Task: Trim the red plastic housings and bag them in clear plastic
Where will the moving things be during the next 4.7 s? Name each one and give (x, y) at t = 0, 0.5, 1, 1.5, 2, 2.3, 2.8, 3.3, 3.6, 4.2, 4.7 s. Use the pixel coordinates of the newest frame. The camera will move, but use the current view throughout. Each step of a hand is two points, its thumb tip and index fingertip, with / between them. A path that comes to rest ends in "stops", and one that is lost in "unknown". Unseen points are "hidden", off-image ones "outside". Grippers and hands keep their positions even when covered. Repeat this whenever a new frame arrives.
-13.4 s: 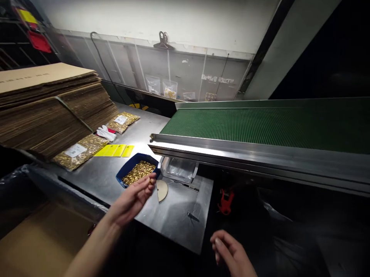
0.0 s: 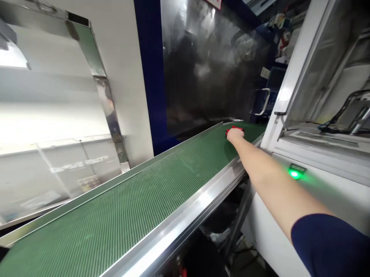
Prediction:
red housing with black rim: (232, 132) (195, 137) (186, 265) hidden hidden hidden hidden outside outside outside outside
right hand: (222, 131)/(225, 129) (199, 138)/(197, 136) unknown

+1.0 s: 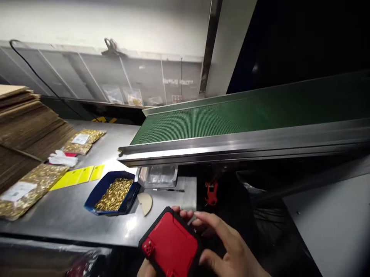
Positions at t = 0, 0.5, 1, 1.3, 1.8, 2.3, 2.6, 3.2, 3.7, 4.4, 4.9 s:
red housing with black rim: (249, 146) (181, 242) (185, 233) (185, 233) (183, 229) (186, 223) (188, 226) (190, 229) (186, 224) (179, 225) (183, 230)
right hand: (200, 259)/(195, 219) (199, 230)/(211, 251) (201, 246)/outside (198, 260)/(208, 273) (202, 269)/(207, 275) (204, 242)/(197, 237) (204, 236)/(198, 233) (207, 237)/(209, 244) (200, 227)/(207, 256) (198, 229)/(204, 254) (208, 233)/(207, 241)

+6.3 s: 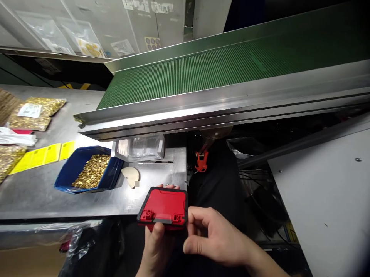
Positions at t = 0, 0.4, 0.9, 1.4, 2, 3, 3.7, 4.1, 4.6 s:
red housing with black rim: (164, 209) (162, 212) (157, 227) (176, 253) (179, 261) (182, 242) (180, 215) (178, 210) (186, 208)
left hand: (156, 219)/(160, 192) (141, 209)/(167, 188) (142, 211)/(180, 193) outside/(206, 242) outside/(199, 232) outside/(201, 211) (171, 194)/(187, 200) (176, 197)/(189, 198) (171, 195)/(187, 199)
right hand: (179, 257)/(194, 240) (194, 200)/(198, 214) (196, 216)/(193, 219) (203, 226)/(198, 221) (202, 238)/(199, 233) (200, 220)/(195, 212) (183, 236)/(185, 197) (184, 231)/(187, 198) (187, 224)/(189, 194)

